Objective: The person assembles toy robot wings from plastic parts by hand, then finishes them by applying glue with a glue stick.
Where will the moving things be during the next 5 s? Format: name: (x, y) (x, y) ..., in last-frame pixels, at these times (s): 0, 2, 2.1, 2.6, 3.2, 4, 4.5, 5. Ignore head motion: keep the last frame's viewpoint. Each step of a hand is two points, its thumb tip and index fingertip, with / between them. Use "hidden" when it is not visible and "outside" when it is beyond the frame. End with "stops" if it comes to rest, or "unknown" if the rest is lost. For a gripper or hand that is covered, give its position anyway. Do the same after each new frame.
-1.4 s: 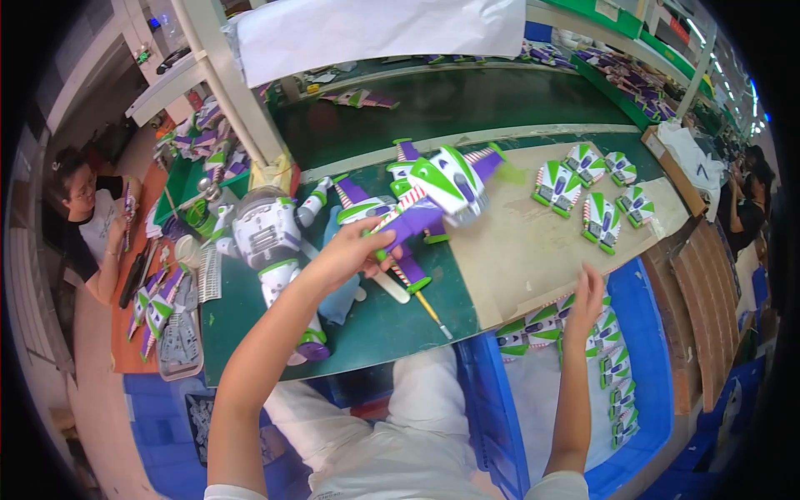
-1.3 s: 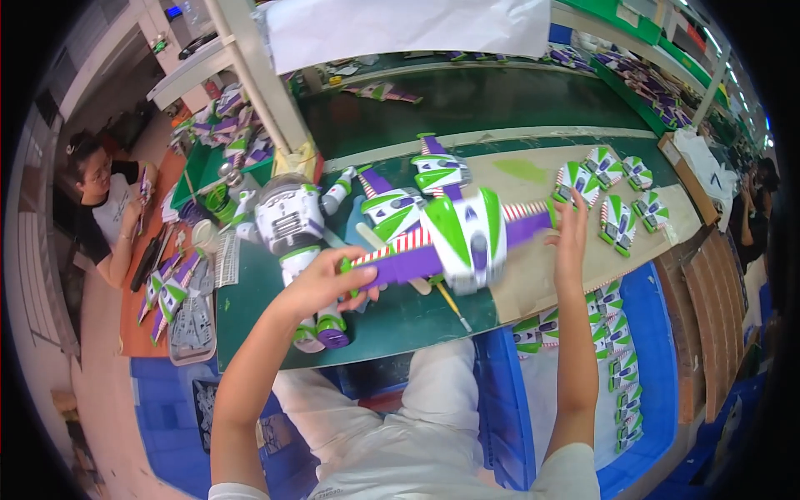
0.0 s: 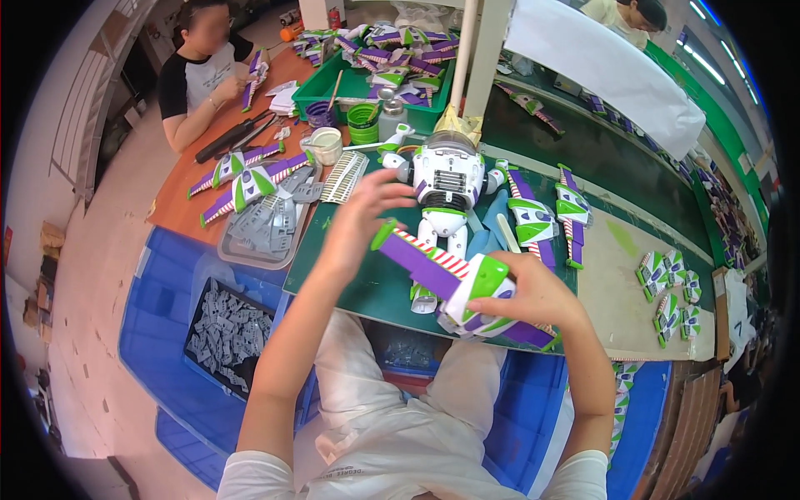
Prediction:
white, green and purple toy wing pack: (481, 295) (449, 172) (449, 172) (450, 166) (465, 163) (457, 167) (461, 167) (498, 226)
left hand: (374, 188)/(399, 182) (427, 167)/(426, 166) (427, 167)/(426, 166) (365, 160)/(381, 156) (447, 164)/(437, 140) (445, 172)/(425, 151) (457, 178)/(430, 149) (480, 233)/(461, 182)
right hand: (474, 305)/(479, 275) (454, 143)/(449, 132) (453, 142)/(449, 131) (454, 140)/(452, 134) (522, 131)/(526, 117) (502, 173)/(503, 164) (484, 169)/(495, 162) (525, 229)/(539, 201)

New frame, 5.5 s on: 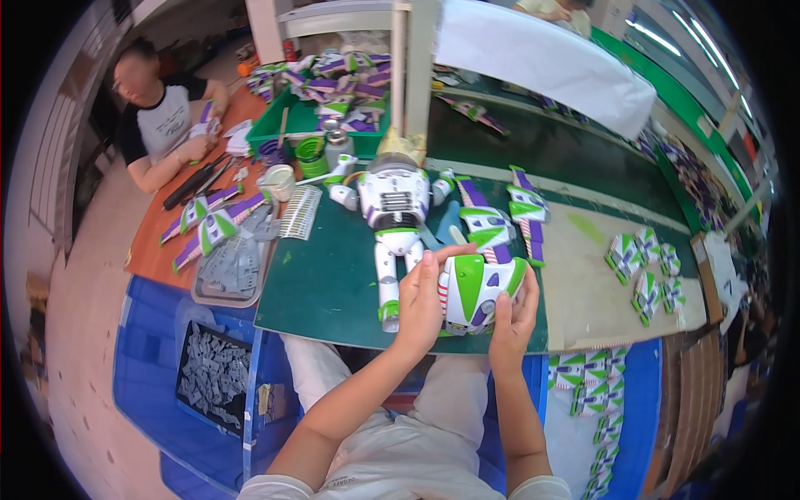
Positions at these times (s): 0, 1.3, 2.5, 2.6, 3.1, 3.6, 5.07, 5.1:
white, green and purple toy wing pack: (478, 291) (558, 405) hidden hidden hidden hidden hidden hidden
white, green and purple toy wing pack: (472, 112) (472, 112) (476, 117) (473, 120) (506, 192) (430, 354) (397, 304) (407, 289)
left hand: (428, 253)/(467, 252) (504, 278)/(493, 265) (356, 244)/(360, 237) (357, 243)/(359, 238) (385, 255)/(392, 255) (424, 390)/(431, 393) (311, 296)/(353, 282) (308, 299)/(353, 284)
right hand: (508, 294)/(528, 265) (579, 410)/(572, 419) (482, 135)/(489, 135) (483, 135)/(490, 141) (538, 272)/(532, 265) (574, 302)/(568, 278) (411, 288)/(409, 273) (420, 280)/(417, 266)

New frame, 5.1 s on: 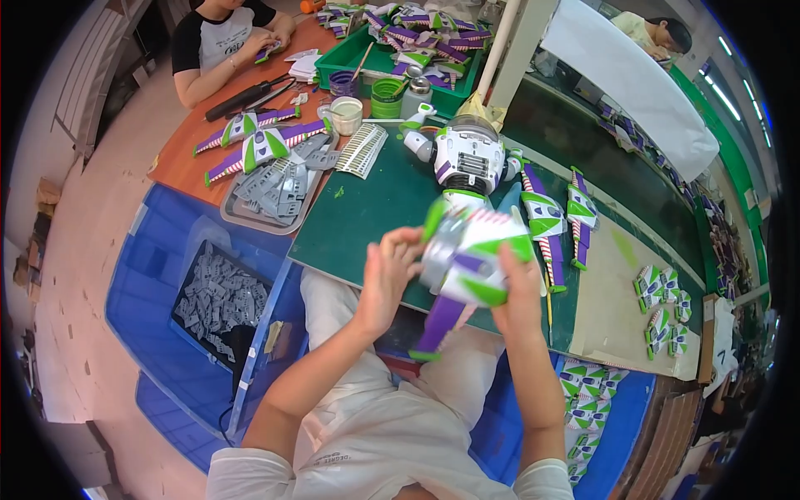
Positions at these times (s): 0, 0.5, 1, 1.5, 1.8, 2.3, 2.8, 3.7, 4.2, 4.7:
white, green and purple toy wing pack: (478, 256) (407, 273) (453, 157) (463, 151) (465, 149) (466, 140) (491, 146) (587, 292) (549, 416) (538, 407)
left hand: (370, 241)/(417, 236) (374, 222)/(396, 253) (427, 173)/(437, 172) (444, 149)/(438, 146) (449, 149)/(443, 145) (373, 136)/(385, 131) (468, 153)/(474, 126) (532, 298)/(531, 255) (530, 309)/(534, 295) (527, 278)/(517, 265)
right hand: (495, 250)/(488, 236) (403, 299)/(419, 254) (470, 150)/(481, 123) (474, 131)/(476, 112) (477, 130)/(478, 113) (472, 128)/(482, 117) (495, 126)/(499, 114) (570, 292)/(567, 275) (545, 426)/(538, 417) (528, 418)/(511, 413)

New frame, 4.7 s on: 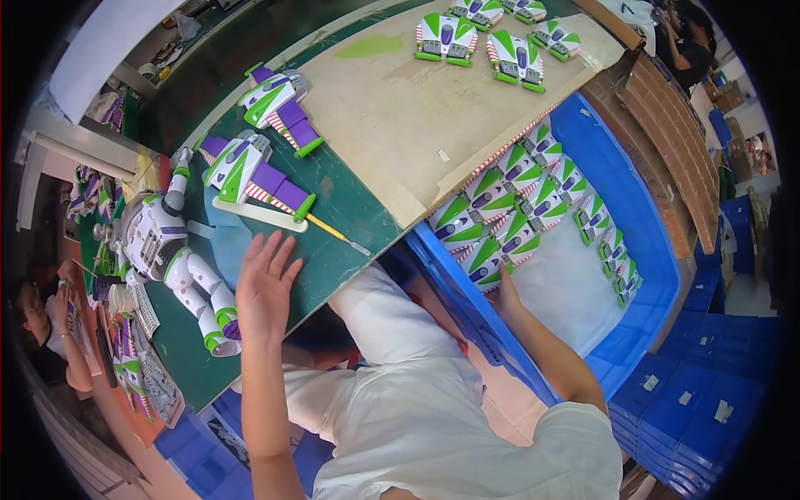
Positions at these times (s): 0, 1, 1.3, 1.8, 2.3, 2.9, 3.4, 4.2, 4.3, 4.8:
white, green and purple toy wing pack: (240, 165) (240, 165) (240, 165) (222, 162) (216, 268) (198, 352) (157, 283) (172, 346) (184, 352) (188, 344)
flat white stick with rounded ends: (260, 214) (260, 214) (260, 214) (260, 214) (260, 214) (260, 214) (253, 208) (244, 199) (211, 193) (271, 372)
left hand: (259, 253)/(264, 235) (272, 211)/(275, 200) (287, 169)/(288, 179) (279, 170)/(280, 177) (211, 375)/(218, 358) (139, 378)/(165, 400) (164, 367)/(191, 326) (234, 402)/(226, 379) (247, 402)/(239, 381) (237, 393)/(247, 382)
right hand: (502, 264)/(487, 270) (545, 226)/(555, 231) (531, 201)/(536, 191) (330, 235)/(321, 206) (244, 125)/(251, 110) (177, 346)/(159, 314) (129, 275)/(144, 270) (250, 204)/(241, 189) (224, 201)/(209, 187) (281, 379)/(250, 394)

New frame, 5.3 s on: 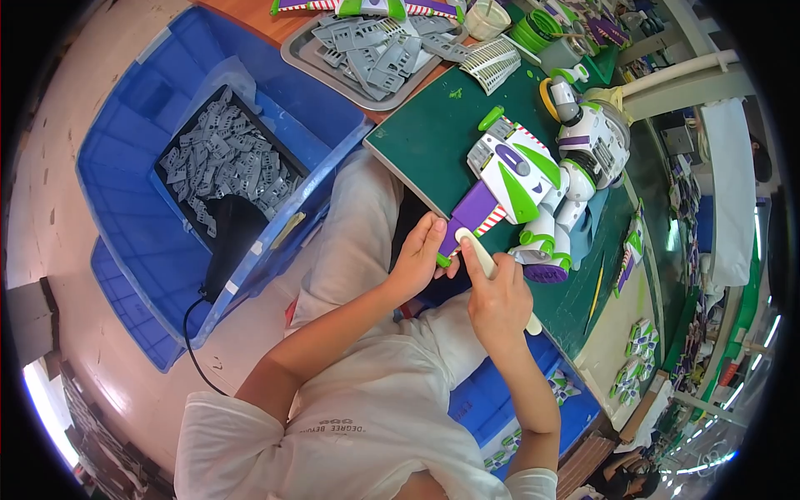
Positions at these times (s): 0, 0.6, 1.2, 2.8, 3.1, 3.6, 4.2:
flat white stick with rounded ends: (492, 272) (488, 293) (484, 291) (485, 275) (493, 278) (501, 279) (617, 282)
right hand: (483, 282)/(468, 243) (480, 293)/(460, 259) (468, 293)/(453, 261) (471, 284)/(466, 247) (471, 284)/(469, 250) (484, 281)/(475, 249) (613, 291)/(636, 273)

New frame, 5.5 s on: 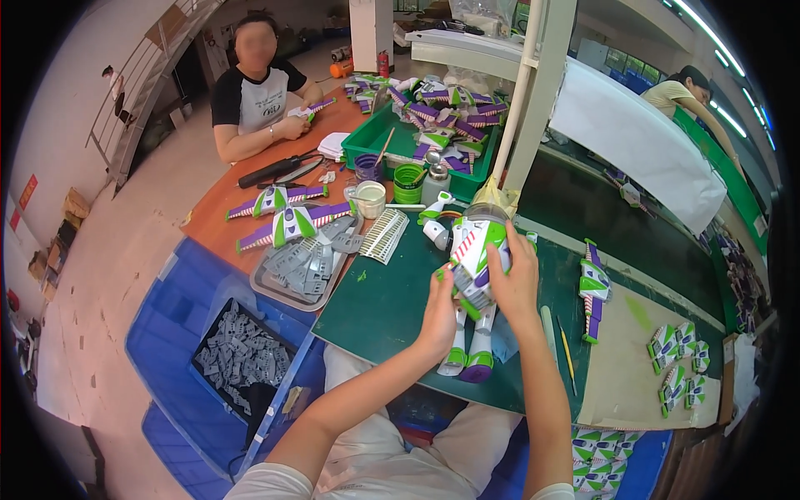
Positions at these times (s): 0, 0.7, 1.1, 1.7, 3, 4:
white, green and purple toy wing pack: (478, 256) (475, 237) (471, 229) (499, 229) outside (609, 497)
white, green and purple toy wing pack: (594, 282) (594, 282) (594, 282) (594, 282) (594, 282) (584, 333)
Buzz Lightyear toy figure: (475, 285) (476, 267) (474, 264) (487, 265) (482, 257) (482, 257)
left hand: (442, 271)/(460, 265) (464, 236)/(463, 237) (429, 231)/(440, 228) (482, 236)/(487, 224) (488, 359)/(495, 338) (525, 345)/(522, 349)
right hand: (490, 252)/(511, 226) (495, 219)/(495, 205) (492, 215)/(492, 205) (532, 213)/(531, 201) outside (642, 377)/(649, 365)

